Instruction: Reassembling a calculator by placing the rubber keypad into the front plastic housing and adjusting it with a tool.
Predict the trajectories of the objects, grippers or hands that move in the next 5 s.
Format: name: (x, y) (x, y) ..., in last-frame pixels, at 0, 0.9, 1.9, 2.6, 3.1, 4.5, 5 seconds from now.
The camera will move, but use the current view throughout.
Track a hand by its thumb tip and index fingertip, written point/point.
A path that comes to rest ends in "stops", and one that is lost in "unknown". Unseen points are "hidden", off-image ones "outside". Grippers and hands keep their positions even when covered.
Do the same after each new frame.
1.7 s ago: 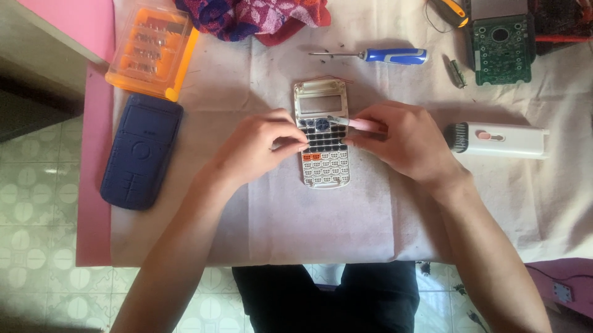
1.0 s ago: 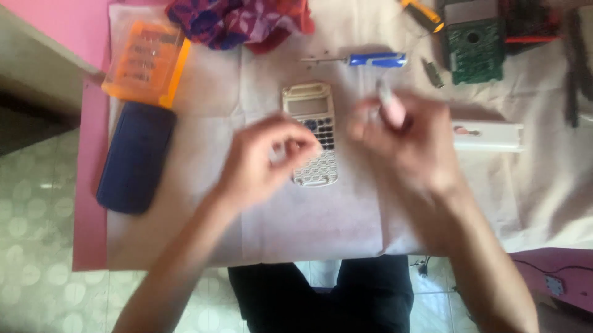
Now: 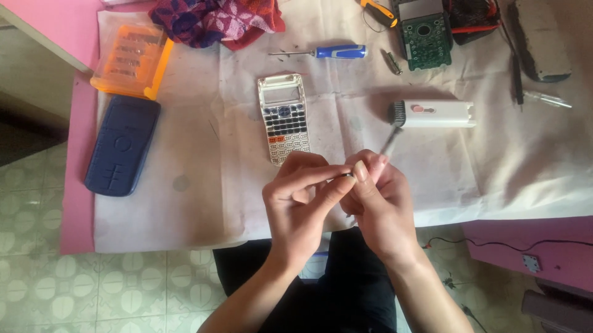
pink-handled cleaning brush: (382, 157) (335, 173) (362, 168) (360, 211) (356, 222) hidden (282, 103)
small black calculator key: (349, 174) (320, 150) (278, 156) (303, 191) (317, 211) hidden (264, 114)
left hand: (350, 181)/(343, 166) (322, 160)/(318, 152) (273, 162)/(283, 166) (298, 192)/(303, 196) (312, 212)/(327, 217) (263, 103)/(263, 115) (267, 112)/(269, 116)
right hand: (356, 167)/(358, 189) (344, 185)/(329, 210) (368, 181)/(345, 198) (351, 224)/(355, 203) (322, 218)/(328, 205) unknown

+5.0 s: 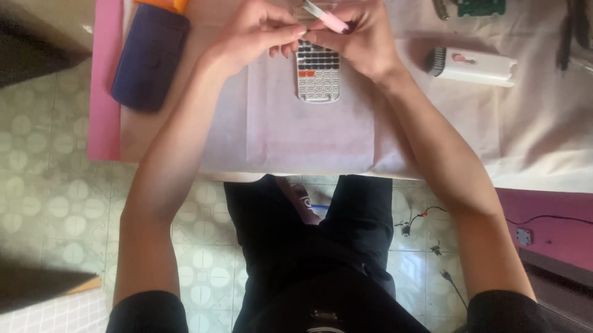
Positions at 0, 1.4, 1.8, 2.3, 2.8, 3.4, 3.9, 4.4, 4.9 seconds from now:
pink-handled cleaning brush: (327, 18) (311, 54) (312, 65) (360, 24) (365, 20) (370, 14) (353, 26) (351, 25) (358, 15)
left hand: (305, 31)/(305, 38) (295, 58)/(294, 50) (299, 62)/(297, 52) (299, 57)/(301, 49) (302, 62)/(305, 55) (302, 46)/(299, 45) (305, 54)/(298, 48) (304, 54)/(295, 51) (308, 54)/(308, 50)
right hand: (299, 34)/(297, 31) (311, 60)/(299, 52) (323, 64)/(301, 57) (362, 34)/(347, 26) (367, 25)/(355, 15) (356, 24)/(381, 44) (343, 42)/(357, 63) (339, 40)/(353, 64) (344, 33)/(357, 55)

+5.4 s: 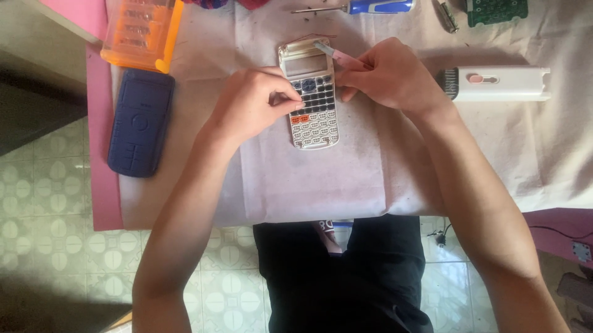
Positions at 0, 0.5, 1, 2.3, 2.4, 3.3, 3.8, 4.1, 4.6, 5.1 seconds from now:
pink-handled cleaning brush: (343, 58) (344, 59) (343, 59) (347, 51) (347, 51) (338, 42) (331, 48) (337, 40) (333, 147) (341, 175)
small black calculator key: hidden hidden hidden hidden hidden (292, 75) (279, 58) (275, 60) (299, 126) (323, 163)
left hand: (302, 104)/(298, 102) (301, 100)/(297, 103) (300, 101)/(297, 99) (299, 97)/(294, 98) (299, 99)/(298, 96) (288, 76)/(288, 80) (273, 66)/(270, 67) (274, 65)/(267, 57) (294, 134)/(270, 107) (325, 172)/(331, 155)
right hand: (329, 73)/(341, 98) (331, 76)/(341, 99) (334, 75)/(344, 101) (337, 62)/(355, 95) (336, 59)/(356, 95) (318, 77)/(347, 77) (307, 93)/(340, 75) (311, 70)/(349, 74) (353, 154)/(333, 191) (356, 182)/(348, 220)

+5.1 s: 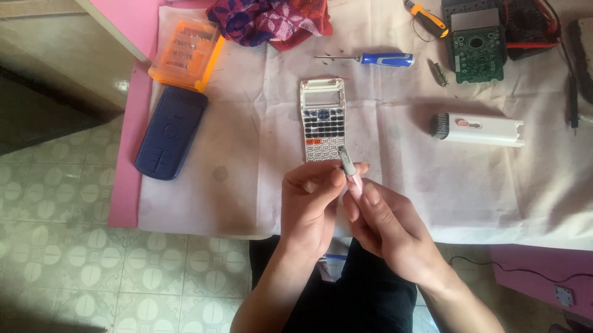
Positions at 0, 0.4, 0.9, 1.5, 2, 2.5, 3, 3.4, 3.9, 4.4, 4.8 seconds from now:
pink-handled cleaning brush: (354, 182) (362, 186) (360, 200) (361, 205) (343, 213) (438, 257) (412, 261) (417, 270) (418, 294) (409, 278) (405, 264)
small black calculator key: (341, 170) (353, 179) (348, 184) (347, 190) (321, 177) (362, 209) (368, 230) (374, 237) (368, 263) (367, 251) (365, 232)
left hand: (343, 177)/(347, 165) (352, 184)/(364, 187) (350, 192)/(351, 199) (349, 197)/(353, 205) (319, 182)/(326, 194) (366, 225)/(358, 227) (367, 231)/(373, 246) (375, 240)/(374, 245) (371, 268)/(369, 259) (368, 252)/(367, 250) (345, 222)/(344, 237)
right hand: (367, 187)/(357, 223) (373, 192)/(366, 230) (377, 207)/(364, 241) (375, 217)/(372, 252) (360, 221)/(357, 256) (376, 242)/(387, 221) (374, 237)/(379, 225) (379, 247)/(383, 234) (374, 276)/(373, 256) (370, 262)/(374, 240) (372, 244)/(373, 226)

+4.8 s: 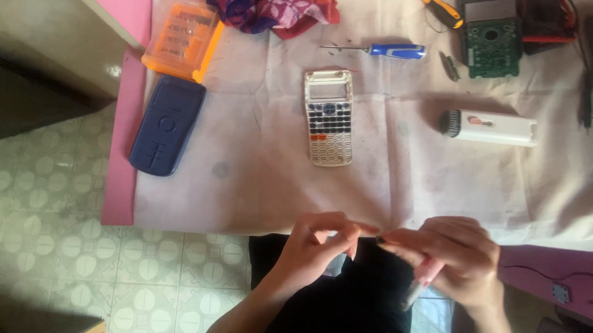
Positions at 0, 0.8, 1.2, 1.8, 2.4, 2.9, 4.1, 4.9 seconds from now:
pink-handled cleaning brush: (423, 277) (339, 135) (334, 138) (334, 143) (344, 140) (373, 90) (365, 90) (364, 90)
small black calculator key: (380, 240) (322, 125) (319, 122) hidden hidden hidden hidden hidden
left hand: (359, 230)/(357, 244) (315, 190)/(311, 196) (320, 192)/(318, 195) (325, 196)/(323, 195) (322, 191)/(320, 195) (321, 120)/(325, 117) (322, 122)/(324, 123) (328, 129)/(328, 124)
right hand: (387, 253)/(389, 235) (342, 125)/(327, 127) (341, 127)/(322, 121) (337, 133)/(322, 120) (345, 133)/(330, 119) (369, 97)/(364, 80) (372, 97)/(361, 75) (370, 95)/(361, 74)

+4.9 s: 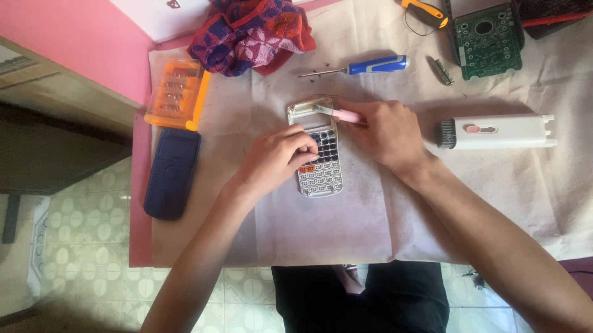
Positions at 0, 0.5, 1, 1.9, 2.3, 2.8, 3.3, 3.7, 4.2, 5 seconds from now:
pink-handled cleaning brush: (343, 115) (343, 115) (362, 112) (367, 194) (352, 230) (342, 238) (331, 246) (321, 233) (383, 289) outside
small black calculator key: hidden hidden (307, 149) (321, 206) (309, 212) (321, 213) (315, 212) (309, 206) (342, 258) (340, 288)
left hand: (312, 158)/(310, 155) (312, 154)/(311, 152) (309, 150)/(308, 147) (320, 211)/(320, 204) (305, 213)/(315, 217) (321, 221)/(329, 234) (315, 217)/(331, 219) (308, 212)/(324, 210) (338, 256)/(350, 274) (342, 286)/(350, 292)
right hand: (349, 120)/(337, 99) (348, 120)/(338, 101) (333, 128)/(340, 148) (325, 203)/(334, 220) (353, 248)/(335, 264) (350, 261)/(346, 288) (335, 264)/(347, 304) (328, 252)/(341, 293) (347, 273)/(351, 249) (347, 307)/(346, 282)

